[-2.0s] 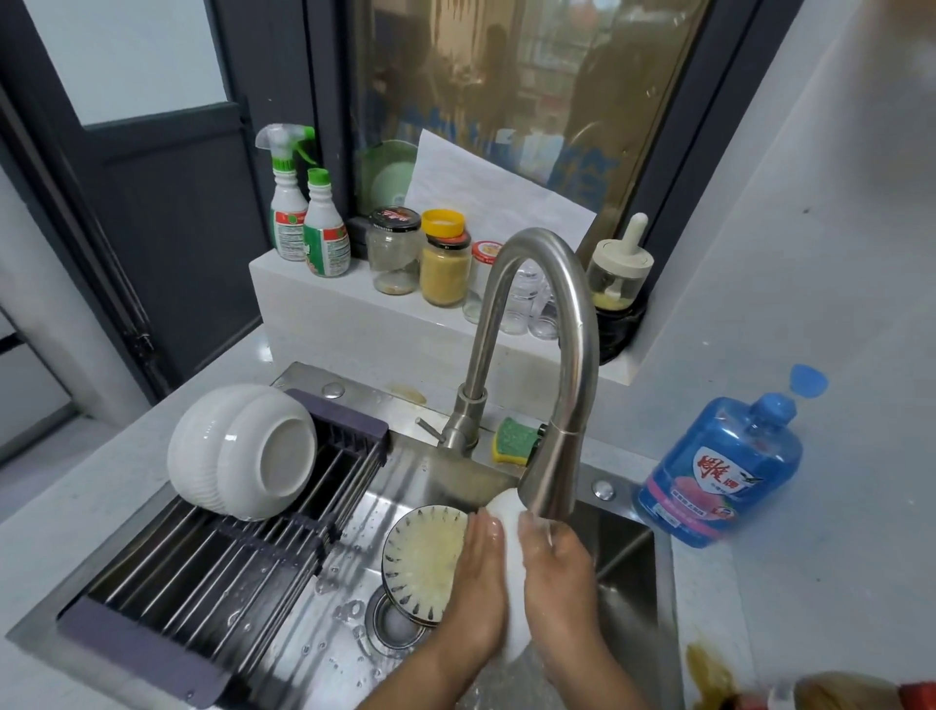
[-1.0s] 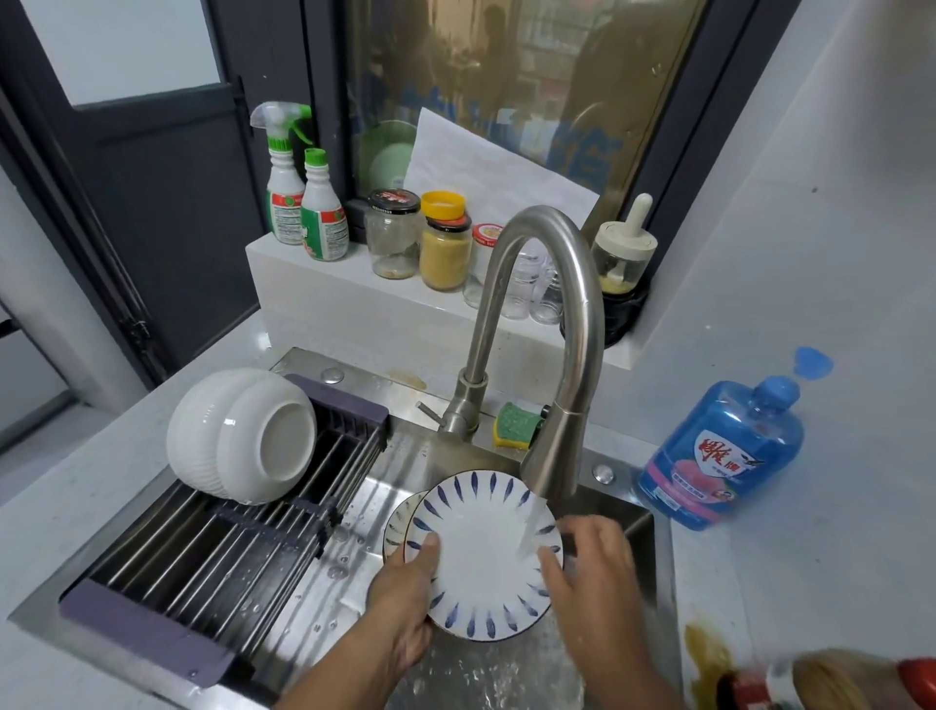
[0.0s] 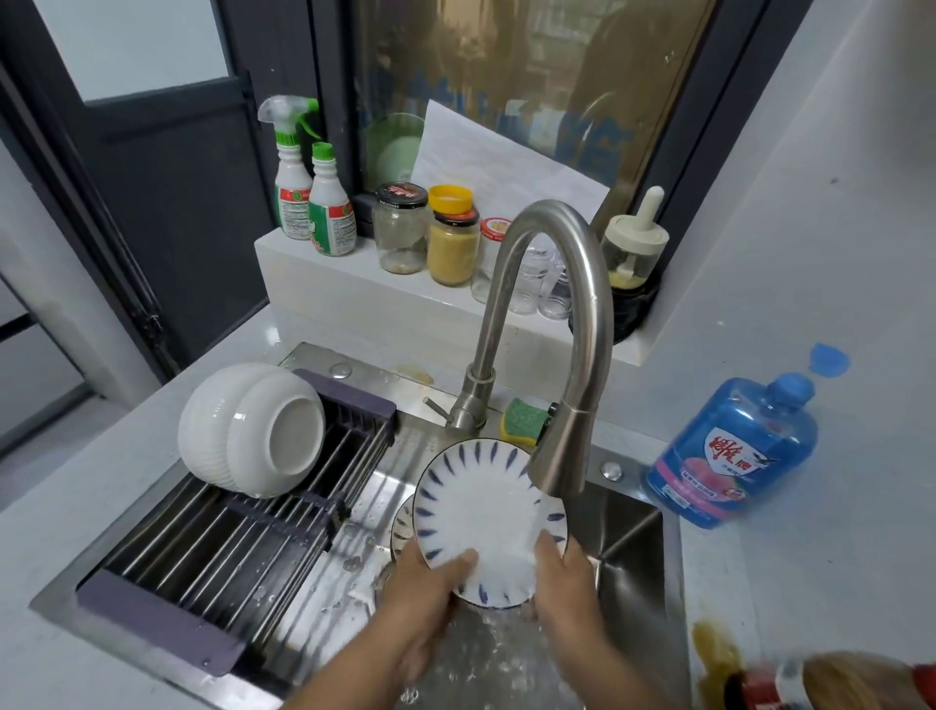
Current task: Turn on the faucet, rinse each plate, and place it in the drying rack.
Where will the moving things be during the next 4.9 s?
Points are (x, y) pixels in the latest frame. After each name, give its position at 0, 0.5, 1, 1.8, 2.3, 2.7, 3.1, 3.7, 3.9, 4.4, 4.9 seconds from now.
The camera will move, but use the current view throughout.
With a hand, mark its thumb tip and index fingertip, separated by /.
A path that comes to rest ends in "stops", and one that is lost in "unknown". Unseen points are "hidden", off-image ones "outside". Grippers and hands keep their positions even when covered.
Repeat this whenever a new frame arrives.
white plate with blue petal rim: (488, 523) (493, 554) (508, 528) (490, 555) (493, 556) (489, 554) (500, 548) (498, 535) (495, 543) (489, 535) (477, 537)
left hand: (477, 568)/(468, 535) (451, 523)/(454, 526) (468, 619)/(428, 495) (477, 589)/(471, 569) (471, 541)/(473, 539) (436, 519)/(434, 511) (479, 469)/(465, 464) (430, 512)/(453, 542) (466, 478)/(439, 489) (472, 462)/(500, 498) (436, 467)/(514, 528)
right hand: (535, 532)/(524, 540) (538, 520)/(535, 537) (563, 544)/(558, 542) (545, 494)/(528, 506) (513, 487)/(524, 504) (518, 506)/(509, 520) (510, 484)/(515, 496) (557, 493)/(536, 511) (527, 491)/(516, 512) (509, 483)/(502, 523) (474, 551)/(491, 574)

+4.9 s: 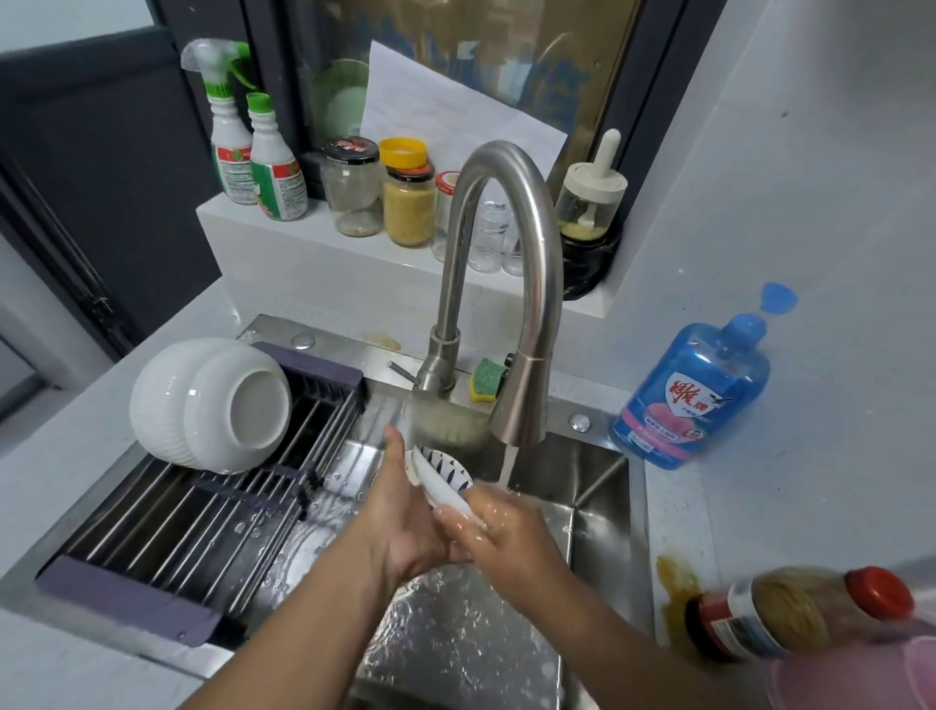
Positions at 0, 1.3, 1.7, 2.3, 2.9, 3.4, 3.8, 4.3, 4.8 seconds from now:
white plate with blue petal rim: (446, 493) (461, 484) (462, 495) (456, 493) (466, 489) (393, 475) (297, 402) (258, 404) (251, 412)
left hand: (402, 429)/(483, 483) (426, 507)/(422, 448) (445, 539)/(471, 499) (445, 504)/(442, 466) (437, 475)/(452, 471) (361, 455)/(348, 425) (252, 398)/(224, 344) (223, 428)/(190, 393) (228, 432)/(185, 403)
right hand: (442, 506)/(461, 527) (524, 472)/(503, 480) (489, 446)/(489, 463) (502, 453)/(507, 452) (494, 450)/(511, 453) (424, 474)/(431, 478) (329, 390)/(327, 396) (284, 374)/(283, 375) (275, 388)/(286, 379)

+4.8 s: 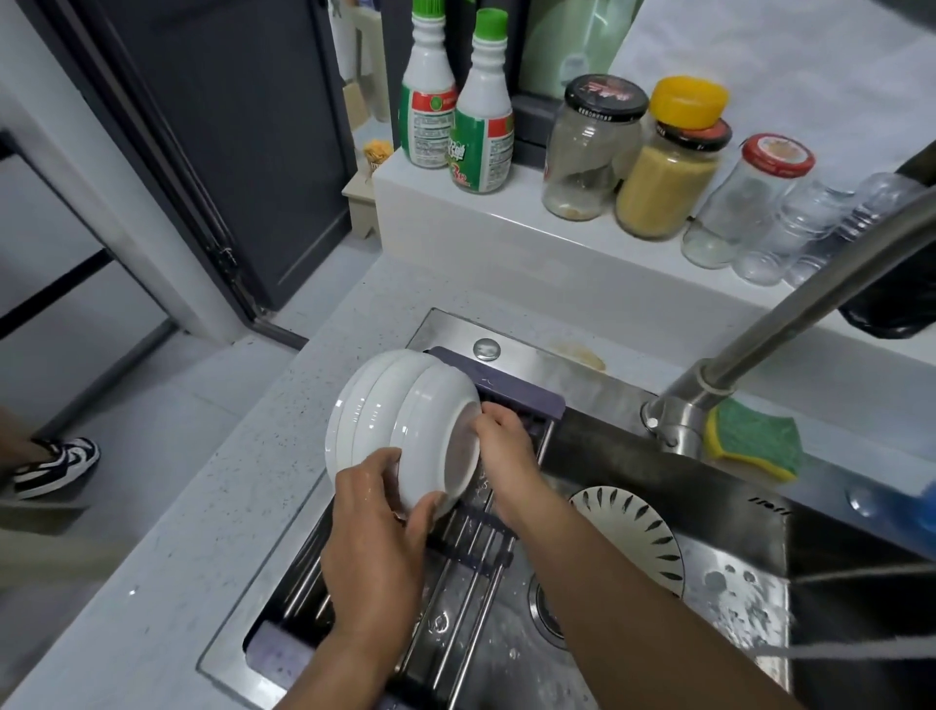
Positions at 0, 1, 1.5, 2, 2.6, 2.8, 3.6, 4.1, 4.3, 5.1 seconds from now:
white plate with blue petal rim: (629, 542) (629, 542) (619, 558) (617, 559) (657, 594) (693, 622) (816, 679) (800, 696) (751, 647) (777, 672)
left hand: (442, 492)/(396, 454) (588, 542)/(580, 517) (579, 569)/(563, 581) (567, 573)/(558, 574) (604, 594)/(588, 603) (633, 633)/(615, 636) outside (829, 660)/(842, 667) (761, 606)/(796, 634) (739, 595)/(745, 603)
right hand: (472, 419)/(475, 401) (639, 553)/(628, 549) (687, 612)/(692, 636) (679, 593)/(688, 610) (712, 655)/(714, 656) (770, 685)/(786, 690) (920, 671)/(887, 708) (825, 605)/(776, 554) (818, 640)/(756, 599) (856, 586)/(820, 616)

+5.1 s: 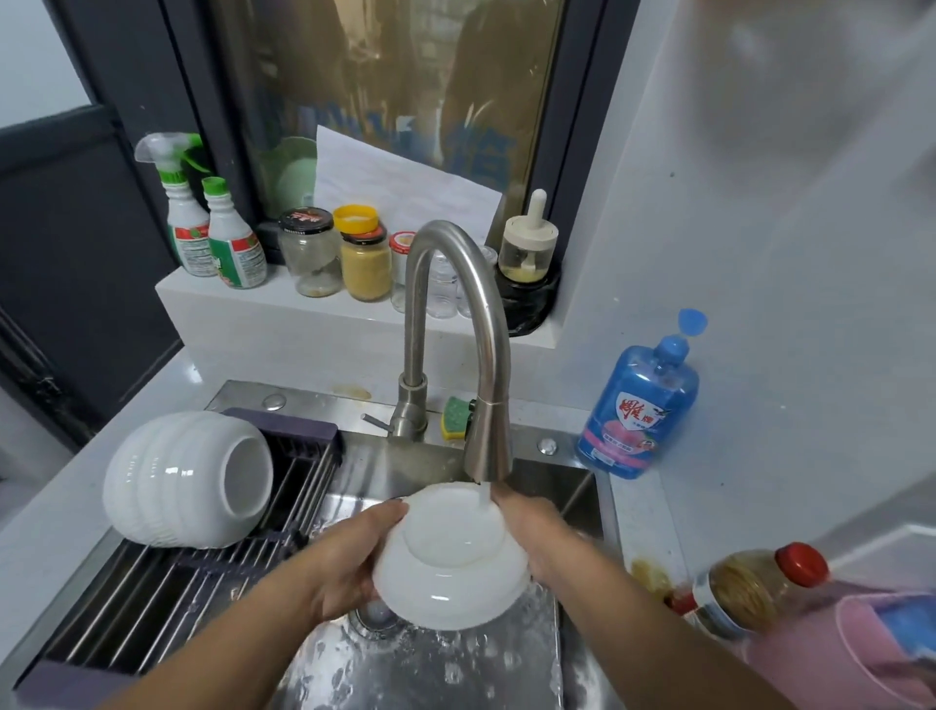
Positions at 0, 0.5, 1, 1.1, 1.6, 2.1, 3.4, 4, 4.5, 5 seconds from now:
white plate with blue petal rim: (452, 555) (458, 582) (453, 564) (454, 558) (455, 583) (450, 565) (458, 549) (468, 536) (449, 543) (437, 531)
left hand: (404, 504)/(424, 514) (440, 455)/(470, 483) (417, 477)/(441, 518) (406, 498)/(440, 537) (370, 512)/(399, 538) (379, 482)/(401, 525) (405, 573)/(426, 533) (417, 561)/(428, 553) (392, 542)/(398, 531) (414, 593)/(411, 534)
right hand: (472, 478)/(483, 513) (458, 476)/(450, 502) (484, 486)/(471, 502) (492, 481)/(480, 504) (475, 479)/(481, 518) (478, 485)/(480, 502) (505, 555)/(491, 546) (512, 496)/(499, 477) (493, 506)/(499, 522) (468, 524)/(484, 481)

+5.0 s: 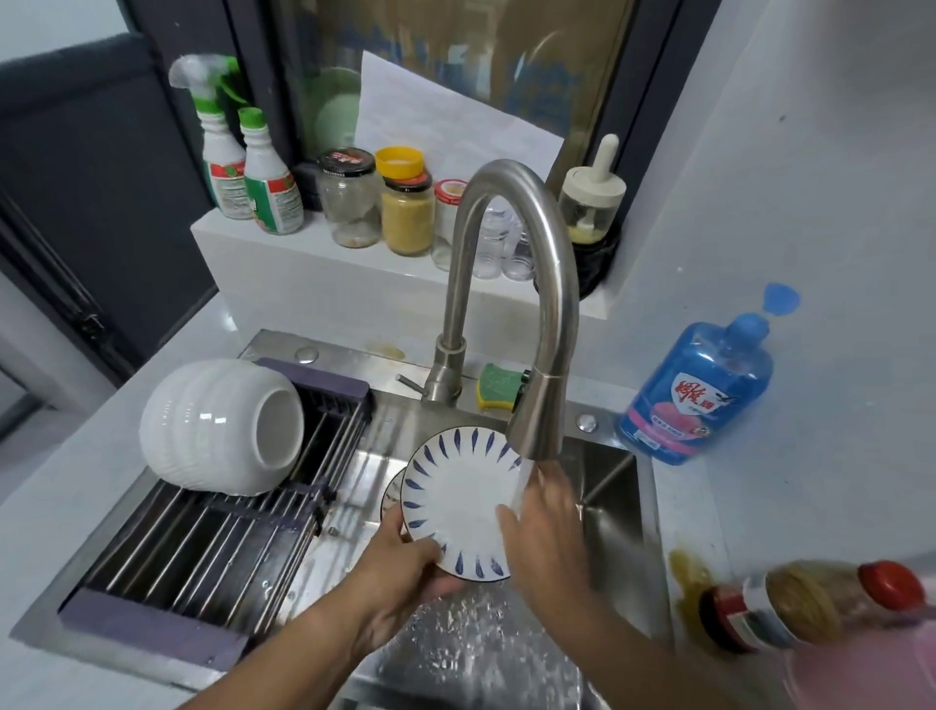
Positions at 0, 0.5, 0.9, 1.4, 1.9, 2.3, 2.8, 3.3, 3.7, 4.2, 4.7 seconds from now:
white plate with blue petal rim: (469, 502) (481, 519) (483, 528) (475, 512) (494, 520) (460, 517) (389, 503) (298, 439) (288, 428) (282, 427) (285, 436)
left hand: (443, 563)/(443, 503) (447, 560)/(453, 513) (425, 567)/(444, 549) (434, 497)/(439, 471) (449, 519)/(446, 493) (435, 535)/(432, 493) (351, 550)/(328, 490) (263, 485)/(208, 455) (265, 464)/(206, 457) (271, 443)/(217, 454) (277, 448)/(230, 467)
right hand: (502, 498)/(521, 455) (499, 521)/(504, 496) (475, 602)/(460, 571) (503, 476)/(499, 489) (514, 476)/(514, 455) (497, 535)/(520, 483) (411, 503)/(435, 443) (326, 428)/(324, 371) (316, 400)/(292, 363) (297, 390)/(273, 368) (290, 399)/(277, 374)

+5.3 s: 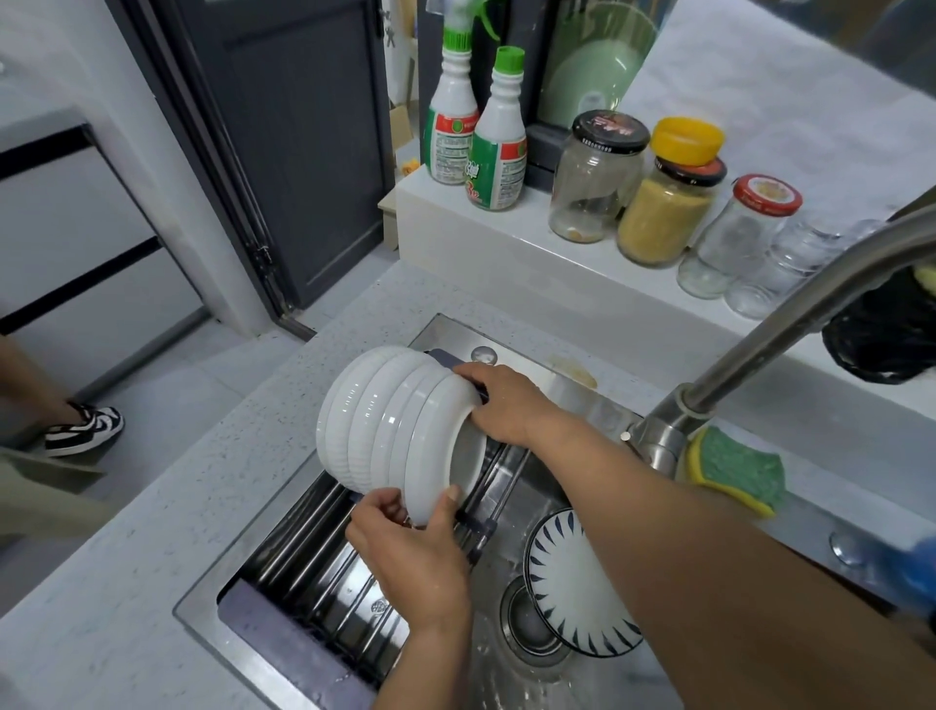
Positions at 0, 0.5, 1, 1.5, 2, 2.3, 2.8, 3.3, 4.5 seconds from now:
white plate with blue petal rim: (584, 586) (584, 586) (584, 586) (584, 586) (584, 586) (584, 572) (587, 570) (608, 599) (683, 634)
left hand: (457, 482)/(399, 488) (432, 478)/(394, 483) (440, 478)/(398, 474) (463, 482)/(429, 470) (543, 601)/(540, 606) (552, 596)/(524, 592) (546, 601)/(548, 605) (562, 641)/(553, 604) outside
right hand: (477, 405)/(450, 368) (481, 411)/(455, 368) (480, 414)/(462, 362) (504, 422)/(498, 379) (579, 567)/(585, 602) (609, 581)/(609, 611) (606, 620)/(614, 661) (670, 639)/(663, 659) (798, 669)/(773, 687)

